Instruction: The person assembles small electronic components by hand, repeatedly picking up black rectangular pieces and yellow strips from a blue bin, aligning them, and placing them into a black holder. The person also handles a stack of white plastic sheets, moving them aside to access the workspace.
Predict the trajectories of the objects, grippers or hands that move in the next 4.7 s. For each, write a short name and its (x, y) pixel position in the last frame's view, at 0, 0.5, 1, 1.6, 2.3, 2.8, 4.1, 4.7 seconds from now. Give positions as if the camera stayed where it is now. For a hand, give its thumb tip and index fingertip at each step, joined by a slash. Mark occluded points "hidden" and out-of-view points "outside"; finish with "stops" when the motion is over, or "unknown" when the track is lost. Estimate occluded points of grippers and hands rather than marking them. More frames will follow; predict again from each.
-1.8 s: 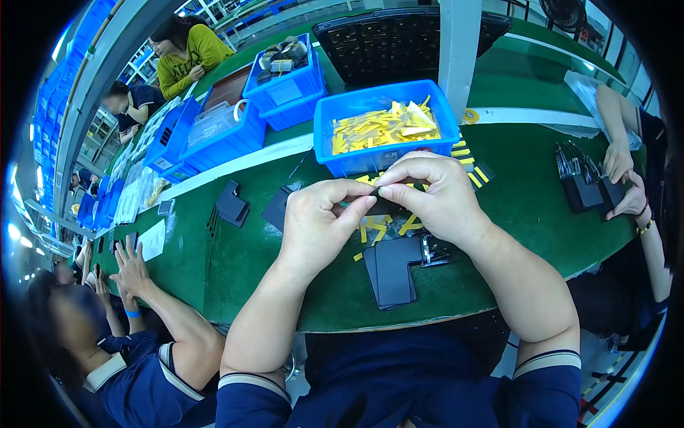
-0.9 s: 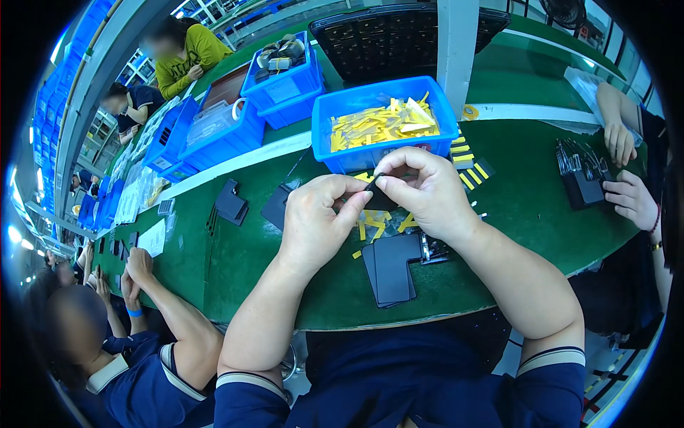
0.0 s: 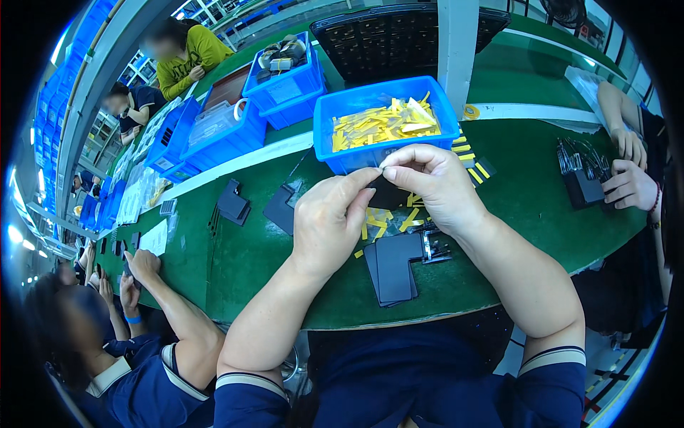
black L-shaped piece with flex cable: (387, 195) (390, 195) (384, 203) (370, 218) (365, 212) (367, 218) (365, 244) (368, 247)
left hand: (366, 191)/(371, 174) (370, 186)/(379, 174) (366, 185)/(363, 175) (356, 191)/(358, 192) (328, 183)/(334, 186) (332, 200)/(332, 197) (333, 218)/(327, 211) (358, 217)/(356, 217)
right hand: (389, 170)/(382, 169) (390, 170)/(385, 162) (394, 175)/(391, 164) (388, 197)/(379, 185) (379, 182)/(380, 180) (375, 190)/(375, 185) (364, 208)/(360, 203) (371, 210)/(364, 204)

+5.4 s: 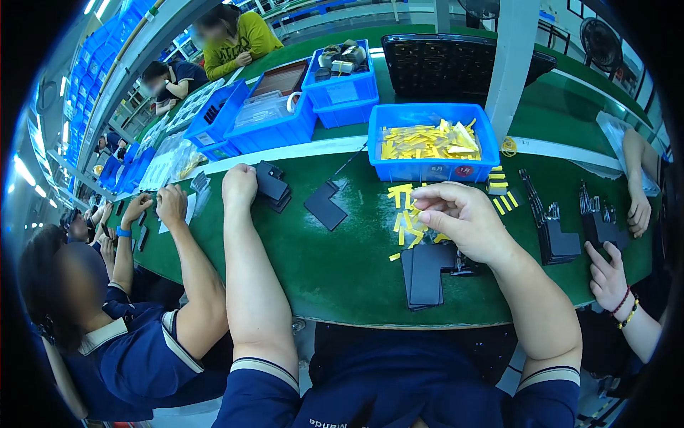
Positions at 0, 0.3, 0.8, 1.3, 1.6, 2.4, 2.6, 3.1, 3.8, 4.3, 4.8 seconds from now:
black L-shaped piece with flex cable: (325, 207) (325, 207) (343, 204) (553, 218) (563, 228) (470, 235) (462, 240) (455, 237) (596, 209) (599, 226) (482, 243)
left hand: (253, 170)/(250, 172) (335, 199)/(307, 168) (326, 198)/(310, 181) (398, 210)/(390, 199) (403, 215)/(400, 201) (415, 226)/(408, 213) (415, 229)/(411, 213) (416, 226)/(412, 213) (390, 198)/(390, 190) (400, 206)/(396, 199) (414, 222)/(415, 213)
right hand: (423, 217)/(417, 198) (421, 219)/(415, 202) (419, 223)/(415, 208) (427, 207)/(430, 197) (427, 211)/(435, 204) (429, 214)/(428, 211) (430, 215)/(432, 211) (443, 218)/(442, 211) (421, 209)/(427, 198) (422, 217)/(427, 213) (428, 225)/(435, 219)

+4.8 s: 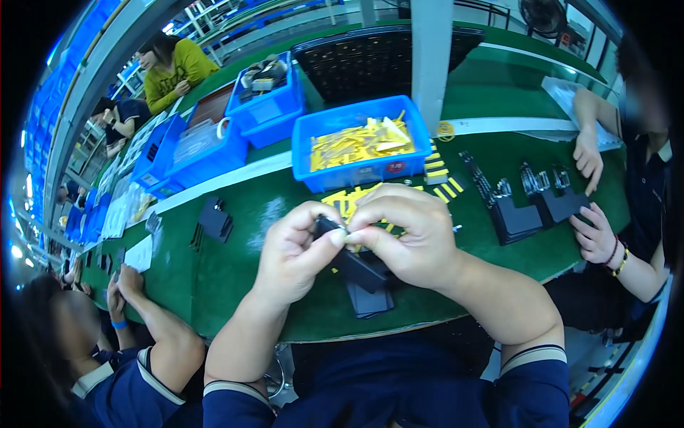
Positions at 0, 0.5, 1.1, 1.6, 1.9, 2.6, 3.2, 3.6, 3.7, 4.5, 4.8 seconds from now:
black L-shaped piece with flex cable: (358, 264) (350, 228) (354, 223) (359, 229) (360, 232) (356, 225) (356, 225) (352, 225) (351, 226) (355, 232) (355, 230)
left hand: (340, 234)/(341, 224) (335, 212)/(332, 187) (350, 219)/(340, 183) (353, 222)/(343, 184) (353, 225)/(344, 185) (341, 215)/(337, 208) (341, 221)/(337, 220) (341, 216)/(338, 208) (341, 217)/(339, 211) (347, 225)/(340, 217) (344, 224)/(341, 214)
right hand: (353, 234)/(359, 228) (356, 208)/(354, 198) (357, 210)/(352, 202) (355, 211)/(350, 205) (353, 212)/(347, 208) (359, 208)/(358, 201) (360, 207)/(359, 203) (359, 208)/(358, 204) stops

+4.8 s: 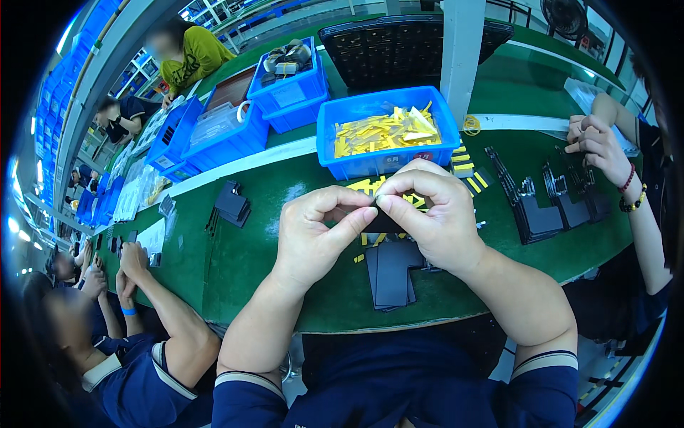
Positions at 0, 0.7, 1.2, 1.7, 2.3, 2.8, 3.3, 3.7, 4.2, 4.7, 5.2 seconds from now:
black L-shaped piece with flex cable: (383, 220) (389, 213) (389, 217) (380, 228) (380, 221) (384, 222) (383, 226) (354, 216) (234, 200) hidden hidden
stack of white plastic trays: (588, 104) (588, 104) (588, 104) (588, 104) (588, 104) (588, 104) (588, 104) (588, 104) (588, 104) (588, 104) (605, 112)
left hand: (372, 213)/(368, 203) (369, 213)/(367, 201) (363, 209)/(363, 200) (361, 210)/(357, 197) (350, 201)/(354, 202) (351, 198)/(359, 198) (356, 206)/(358, 200) (339, 194)/(338, 183) (212, 188)/(209, 184) (261, 174)/(254, 156) (282, 182)/(278, 169)
right hand: (386, 203)/(384, 196) (393, 192)/(390, 188) (392, 192)/(390, 186) (394, 203)/(389, 192) (397, 192)/(396, 187) (395, 189)/(395, 185) (395, 193)/(393, 188) (385, 198)/(379, 176) (389, 199)/(383, 188) (532, 112)/(529, 103) (614, 155)/(617, 143)

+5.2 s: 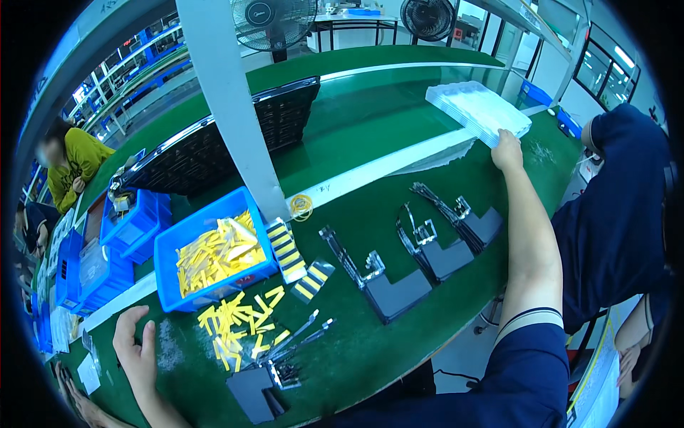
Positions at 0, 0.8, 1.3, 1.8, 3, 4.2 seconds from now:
stack of white plastic trays: (478, 110) (487, 141) (490, 172) (514, 280) (56, 282) (57, 292)
left hand: (149, 327)/(142, 314) (154, 324)/(149, 315) (287, 228)/(322, 235) (389, 250)/(403, 203) (61, 296)/(67, 291) (272, 403)/(246, 344)
right hand: (500, 147)/(501, 133) (494, 186)/(498, 169) (551, 227)/(554, 193) (556, 362)/(569, 346) (349, 354)/(327, 347) (414, 294)/(389, 264)

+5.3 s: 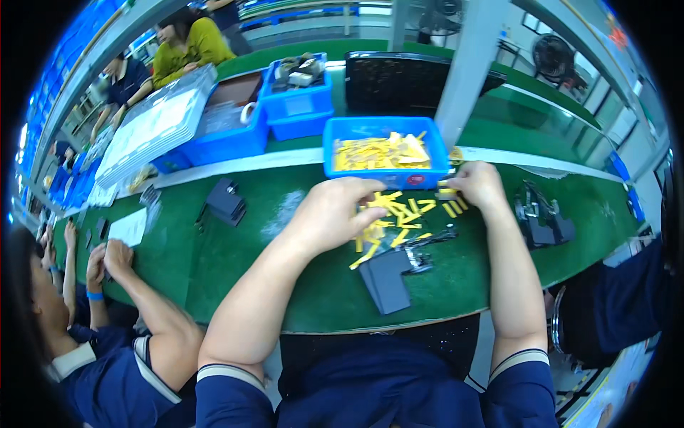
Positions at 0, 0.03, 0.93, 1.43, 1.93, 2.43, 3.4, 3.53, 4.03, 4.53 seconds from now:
clear sheet of yellow and black strips: (449, 186) (450, 187) (409, 175) (438, 173) (423, 183) (423, 188) (404, 224) (400, 223) (409, 242) (420, 231)
black L-shaped piece with flex cable: (387, 278) (387, 278) (387, 278) (387, 278) (386, 257) (392, 234) (382, 223) (382, 223) (380, 221) (386, 221)
left hand: (381, 212)/(379, 186) (380, 213)/(380, 190) (382, 201)/(379, 177) (358, 226)/(356, 209) (397, 261)/(393, 234) (390, 213)/(389, 200) (383, 210)/(380, 194) (383, 208)/(377, 193) (379, 201)/(373, 190) (380, 210)/(371, 192)
right hand: (452, 184)/(461, 184) (455, 184)/(462, 184) (399, 191)/(401, 192) (415, 177)/(416, 170) (414, 188)/(415, 176) (408, 200)/(408, 184) (406, 211)/(406, 195) (410, 209)/(406, 193) (396, 226)/(396, 216) (400, 220)/(402, 205)

